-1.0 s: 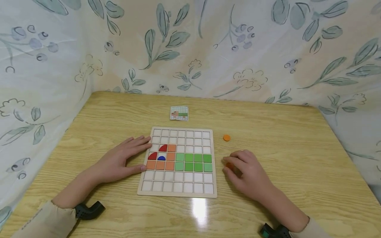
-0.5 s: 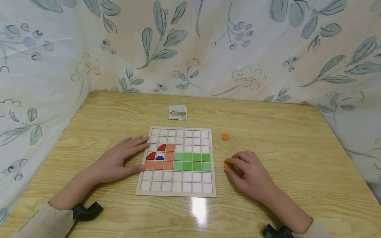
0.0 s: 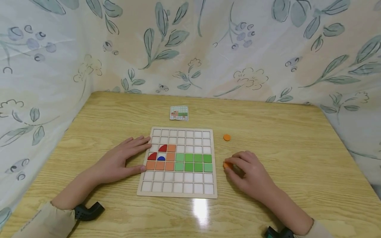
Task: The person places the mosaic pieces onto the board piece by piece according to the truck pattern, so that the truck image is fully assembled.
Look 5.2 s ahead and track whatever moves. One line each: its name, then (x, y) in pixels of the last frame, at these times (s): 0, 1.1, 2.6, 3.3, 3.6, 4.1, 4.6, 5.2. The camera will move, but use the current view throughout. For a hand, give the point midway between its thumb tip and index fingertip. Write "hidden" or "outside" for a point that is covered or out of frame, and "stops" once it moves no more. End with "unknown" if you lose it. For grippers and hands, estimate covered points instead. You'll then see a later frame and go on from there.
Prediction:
orange round mosaic piece: (227, 165) (202, 176) (199, 177) stops
right hand: (227, 167) (200, 178) (197, 180) (206, 162) (214, 150) (221, 141) (225, 139) (226, 139)

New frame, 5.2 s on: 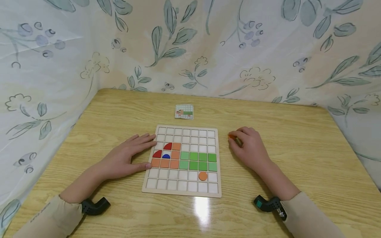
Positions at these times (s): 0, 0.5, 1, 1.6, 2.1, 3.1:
orange round mosaic piece: (232, 136) (231, 137) (222, 142) (200, 151) (186, 158) (164, 171)
right hand: (231, 138) (229, 139) (221, 144) (199, 153) (184, 161) (162, 174)

